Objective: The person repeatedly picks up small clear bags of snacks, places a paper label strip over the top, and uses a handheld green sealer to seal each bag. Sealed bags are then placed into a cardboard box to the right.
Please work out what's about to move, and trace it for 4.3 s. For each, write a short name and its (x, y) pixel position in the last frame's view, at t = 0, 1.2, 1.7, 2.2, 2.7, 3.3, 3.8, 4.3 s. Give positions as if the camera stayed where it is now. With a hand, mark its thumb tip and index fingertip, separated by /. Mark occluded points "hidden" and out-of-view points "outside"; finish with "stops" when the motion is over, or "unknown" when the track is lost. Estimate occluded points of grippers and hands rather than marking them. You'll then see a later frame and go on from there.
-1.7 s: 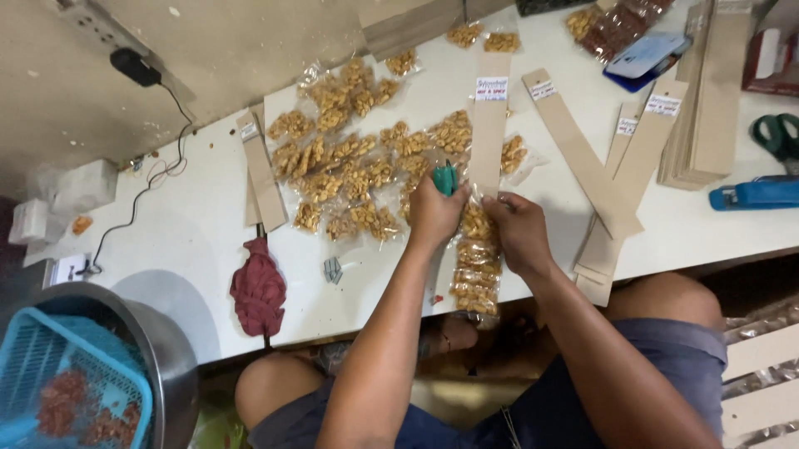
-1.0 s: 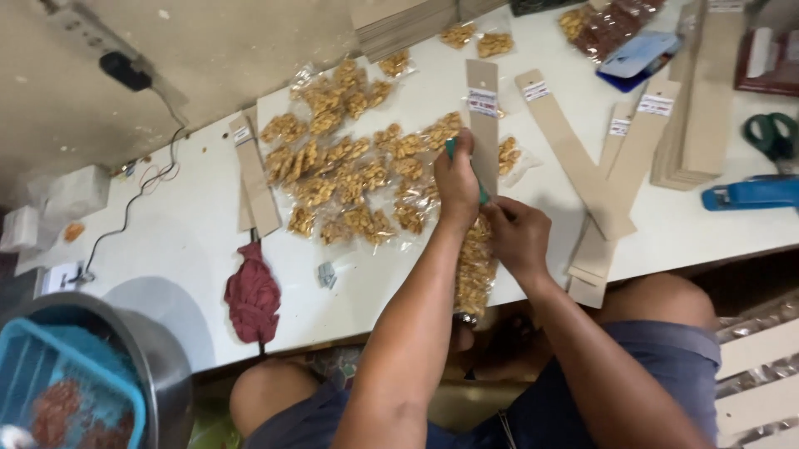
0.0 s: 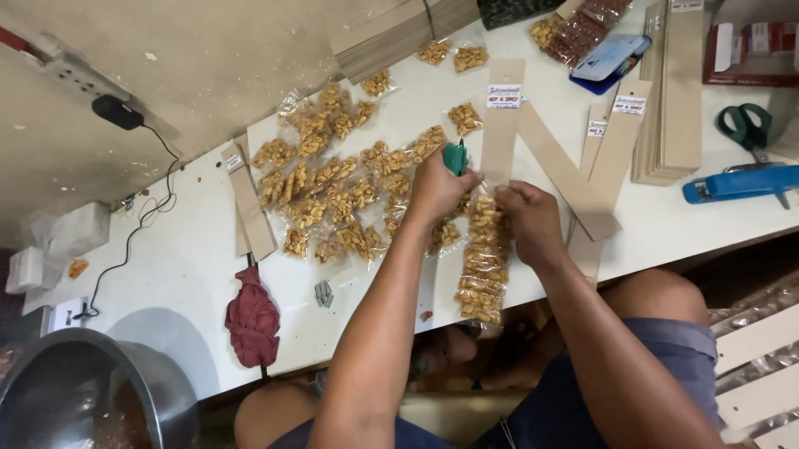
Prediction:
green handheld stapler: (454, 158) (439, 213) (455, 155) (395, 199) (424, 154) (447, 153) (440, 199) (434, 167)
labeled cardboard strip: (494, 190) (484, 208) (484, 208) (481, 216) (471, 222) (481, 225) (487, 235) (483, 235)
small clear snack bag: (486, 208) (480, 211) (483, 212) (481, 224) hidden hidden hidden hidden
left hand: (480, 179)/(466, 166) (466, 215)/(457, 209) (459, 116)/(472, 141) (414, 206)/(396, 198) (448, 184)/(446, 150) (448, 119)/(454, 137) (434, 220)/(440, 190) (440, 182)/(440, 158)
right hand: (493, 188)/(494, 184) (488, 181)/(489, 191) (494, 188)/(494, 185) (489, 199)/(489, 196) (514, 159)/(478, 186) (488, 187)/(487, 189) (499, 194)/(502, 186) (514, 167)/(496, 179)

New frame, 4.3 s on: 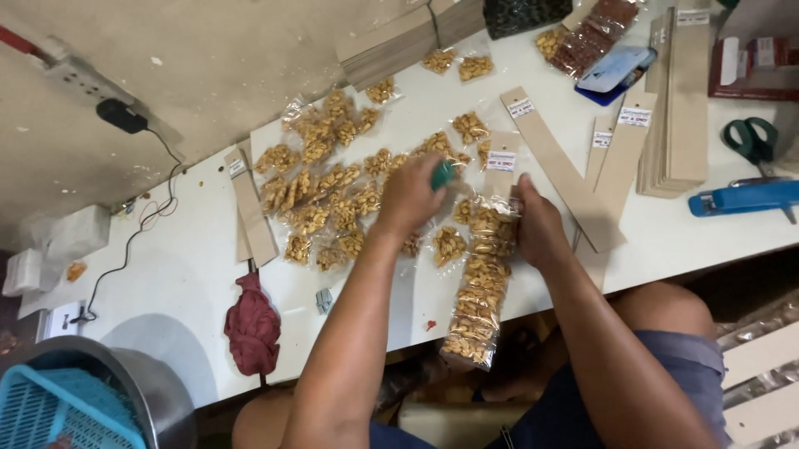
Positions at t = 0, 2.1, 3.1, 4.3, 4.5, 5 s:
green handheld stapler: (441, 175) (337, 352) (368, 325) (415, 271) (401, 285) (383, 267)
labeled cardboard strip: (489, 244) outside hidden hidden hidden hidden
labeled cardboard strip: (561, 170) (561, 170) (558, 181) (439, 174) (433, 182) (422, 181)
small clear snack bag: (448, 244) (448, 244) (448, 244) (464, 288) (455, 293) (460, 294)
left hand: (447, 190)/(447, 166) (334, 325)/(345, 333) (387, 329)/(377, 315) (442, 278)/(427, 271) (431, 286)/(416, 279) (403, 255)/(403, 260)
right hand: (522, 177)/(503, 188) outside (584, 259)/(622, 253) (457, 270)/(461, 258) (449, 282)/(457, 262) (448, 278)/(457, 259)

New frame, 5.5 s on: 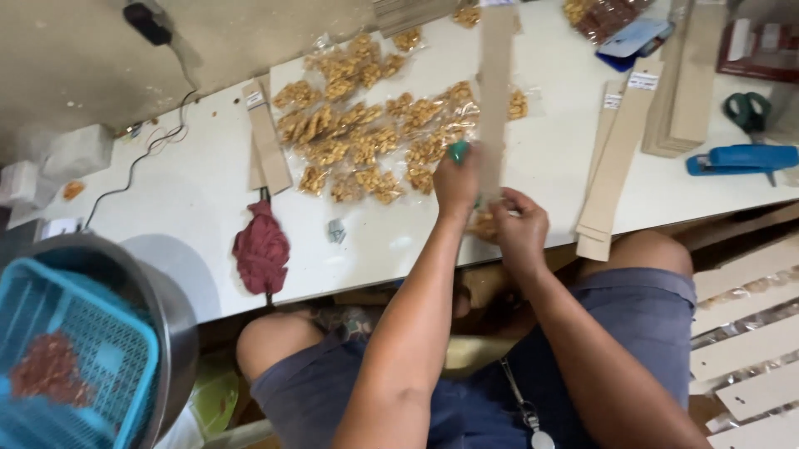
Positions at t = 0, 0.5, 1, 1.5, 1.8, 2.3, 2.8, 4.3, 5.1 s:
green handheld stapler: (458, 152) (494, 221) (449, 172) (401, 188) (428, 161) (439, 181) (436, 175) (386, 174) (432, 168)
labeled cardboard strip: (493, 106) (519, 141) (481, 107) (482, 132) (474, 136) (477, 129) (447, 125) (472, 130) (472, 129)
small clear snack bag: (500, 180) (514, 205) (486, 218) (482, 226) (483, 230) hidden hidden hidden hidden
small clear snack bag: (421, 180) (421, 180) (421, 180) (421, 180) (445, 219) (476, 223) (460, 229) hidden hidden
small clear snack bag: (386, 188) (386, 188) (386, 188) (386, 188) (386, 188) (386, 188) (386, 188) (361, 177) (468, 189)
left hand: (474, 147)/(472, 156) (488, 208)/(504, 204) (457, 141)/(463, 158) (414, 205)/(398, 198) (448, 184)/(442, 152) (461, 187)/(448, 181) (438, 144)/(446, 155) (382, 184)/(376, 184) (455, 175)/(444, 170)
right hand: (497, 200)/(505, 191) (512, 184)/(511, 191) (492, 198)/(497, 198) (484, 203)/(484, 193) (514, 167)/(490, 192) (472, 199)/(480, 197) (468, 206)/(468, 200) (475, 173)/(476, 172) (463, 166)/(467, 169)

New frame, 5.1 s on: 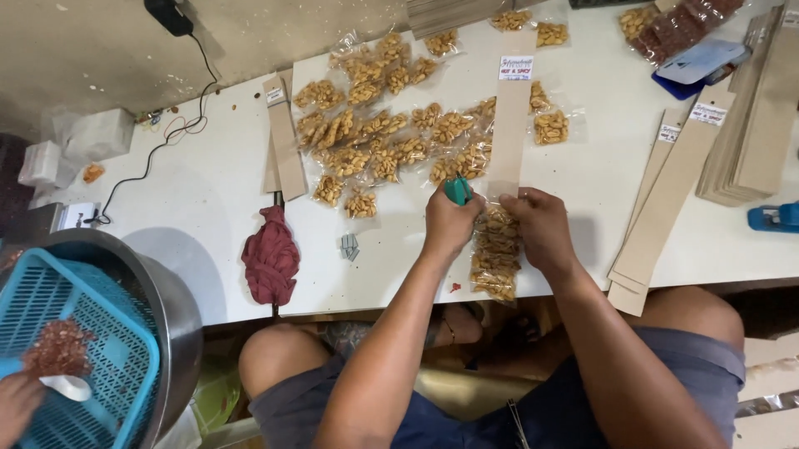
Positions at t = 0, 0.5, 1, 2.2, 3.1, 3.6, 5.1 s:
green handheld stapler: (458, 191) (465, 170) (421, 166) (460, 187) (431, 144) (463, 172) (471, 146)
labeled cardboard strip: (508, 156) (488, 159) (492, 176) (508, 177) (498, 185) (510, 184) (511, 197)
left hand: (482, 201)/(471, 193) (473, 137)/(482, 150) (432, 176)/(422, 160) (499, 201)/(471, 194) (441, 160)/(432, 144) (490, 192)/(477, 178) (490, 168)/(487, 151)
right hand: (492, 194)/(497, 196) (495, 207)/(493, 205) (506, 174)/(494, 197) (509, 187)/(506, 202) (503, 189)/(494, 185) (512, 181)/(508, 186) (521, 178)/(516, 189)

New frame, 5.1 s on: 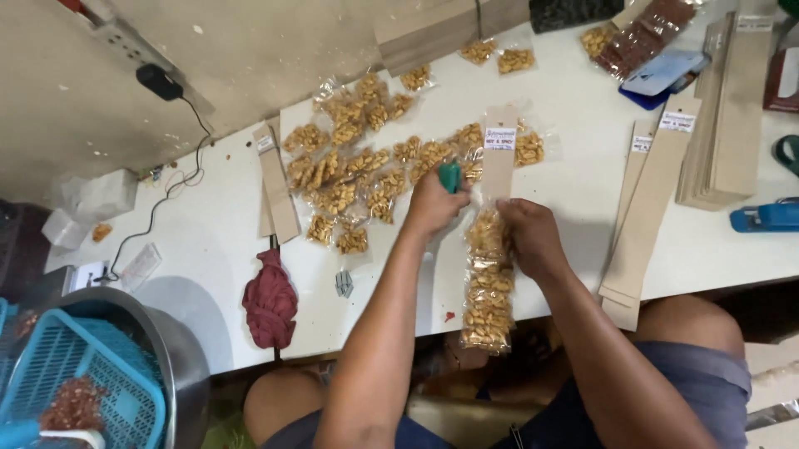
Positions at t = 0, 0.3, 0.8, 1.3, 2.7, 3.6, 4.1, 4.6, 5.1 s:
green handheld stapler: (448, 177) (456, 192) (478, 164) (411, 202) (447, 315) (468, 278) (470, 300) (503, 311) (410, 208)
labeled cardboard strip: (493, 222) (499, 223) (499, 225) (496, 242) (492, 240) (492, 240) (492, 240) (492, 240) (487, 235)
left hand: (469, 196)/(465, 180) (492, 201)/(476, 195) (490, 131)/(495, 153) (429, 198)/(425, 208) (360, 298)/(360, 288) (479, 313)/(473, 304) (402, 288)/(438, 278) (475, 361)/(482, 306) (445, 221)/(420, 215)
right hand: (501, 202)/(498, 212) (493, 188)/(489, 199) (504, 206)/(503, 209) (496, 204)/(530, 182) (439, 318)/(437, 280) (458, 249)/(462, 269) (467, 281)/(469, 280) (508, 196)/(513, 188) (503, 197)/(511, 177)

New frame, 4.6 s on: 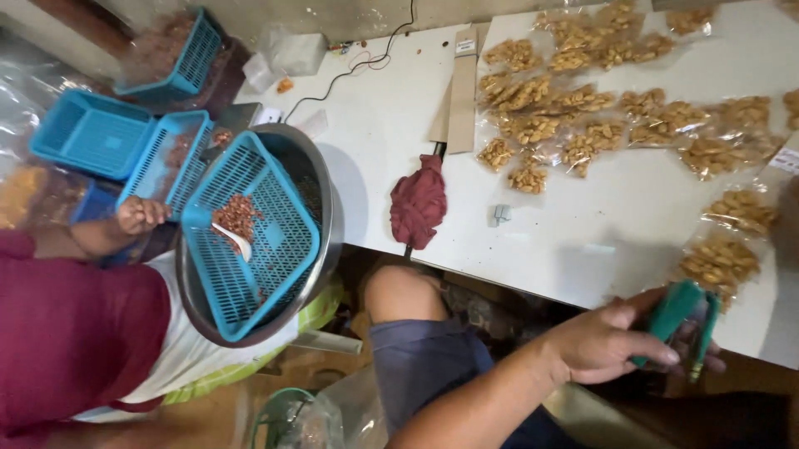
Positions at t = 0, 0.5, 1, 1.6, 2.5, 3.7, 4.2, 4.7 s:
green handheld stapler: (677, 324) (637, 167) (688, 164) (738, 158) (721, 229) outside outside outside
labeled cardboard strip: (737, 237) (731, 232) (749, 231) (736, 236) (746, 238) (772, 256) outside (795, 265)
small clear snack bag: hidden (704, 162) (731, 233) (719, 240) hidden hidden hidden hidden
left hand: (676, 356)/(713, 305) (680, 196)/(641, 179) (727, 198)/(702, 173) (793, 127)/(767, 140) (726, 232)/(749, 216) outside outside outside
right hand: (730, 206)/(742, 199) (769, 198)/(796, 179) (745, 215)/(750, 204) (740, 223)/(737, 227) (775, 199)/(757, 211) outside outside outside

